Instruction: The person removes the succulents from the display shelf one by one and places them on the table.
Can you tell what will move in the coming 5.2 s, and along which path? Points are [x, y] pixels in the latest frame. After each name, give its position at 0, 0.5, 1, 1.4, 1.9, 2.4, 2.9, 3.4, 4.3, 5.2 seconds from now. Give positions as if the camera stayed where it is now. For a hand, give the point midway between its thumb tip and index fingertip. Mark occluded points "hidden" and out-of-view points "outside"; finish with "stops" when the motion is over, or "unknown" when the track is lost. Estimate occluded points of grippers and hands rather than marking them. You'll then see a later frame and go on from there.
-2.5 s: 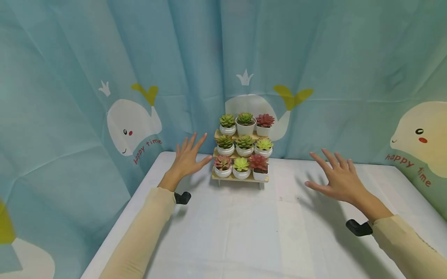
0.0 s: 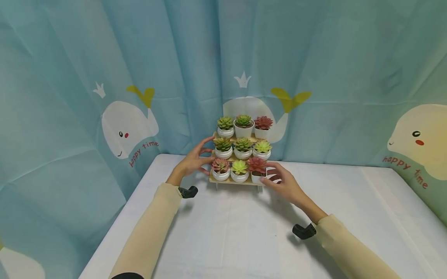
red succulent in square white pot: [258, 170] [258, 170] [258, 170] [258, 170] [261, 170] [278, 165] [289, 160] [293, 159] [291, 162] [292, 162]
right hand: [262, 172] [262, 172] [262, 172] [262, 173] [264, 172] [281, 168] [293, 162] [297, 160] [295, 163] [296, 164]

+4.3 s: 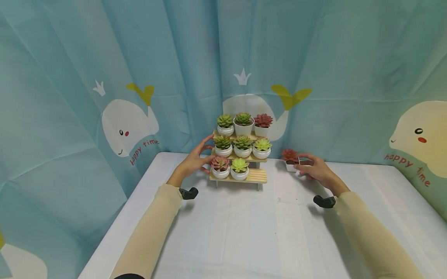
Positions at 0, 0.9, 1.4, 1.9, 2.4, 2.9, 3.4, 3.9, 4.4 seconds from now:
right hand: [295, 161] [297, 162] [297, 162] [297, 162] [301, 160] [301, 156] [298, 156] [286, 158] [276, 161]

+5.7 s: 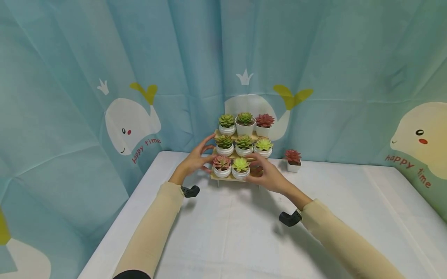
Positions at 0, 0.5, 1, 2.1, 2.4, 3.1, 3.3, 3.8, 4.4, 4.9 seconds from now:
light green succulent in round white pot: [241, 169] [240, 168] [241, 168] [242, 169] [244, 168] [254, 168] [261, 168] [286, 164] [307, 163] [320, 159]
right hand: [244, 167] [242, 167] [242, 169] [244, 171] [245, 168] [256, 169] [264, 169] [288, 166] [310, 164] [322, 159]

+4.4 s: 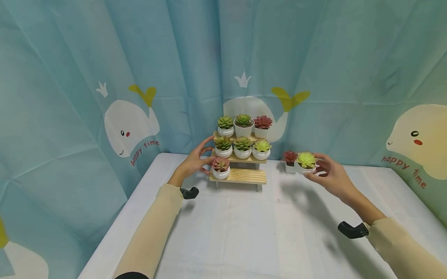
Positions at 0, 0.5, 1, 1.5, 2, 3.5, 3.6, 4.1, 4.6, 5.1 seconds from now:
light green succulent in round white pot: [305, 164] [317, 159] [321, 162] [318, 164] [314, 166] stops
right hand: [307, 165] [320, 160] [323, 163] [320, 166] [317, 167] [317, 167] [317, 167] [322, 165] [326, 157] [316, 156]

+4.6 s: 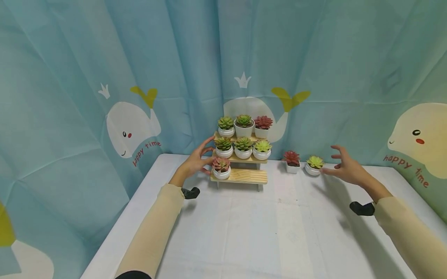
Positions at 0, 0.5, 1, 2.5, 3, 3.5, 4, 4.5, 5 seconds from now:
right hand: [327, 157] [317, 155] [305, 156] [252, 168] [234, 168] [226, 168] [224, 168] stops

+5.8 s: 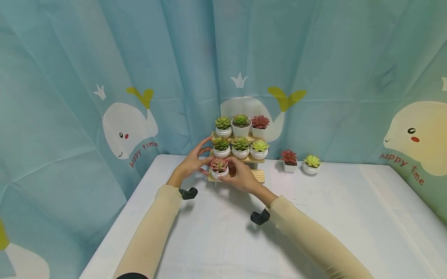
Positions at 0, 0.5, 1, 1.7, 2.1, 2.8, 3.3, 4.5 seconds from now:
pink succulent in round white pot: [219, 168] [221, 168] [224, 166] [232, 167] [249, 169] [289, 167] [316, 164] [336, 160]
right hand: [221, 171] [223, 170] [225, 168] [233, 168] [251, 170] [290, 168] [318, 165] [339, 162]

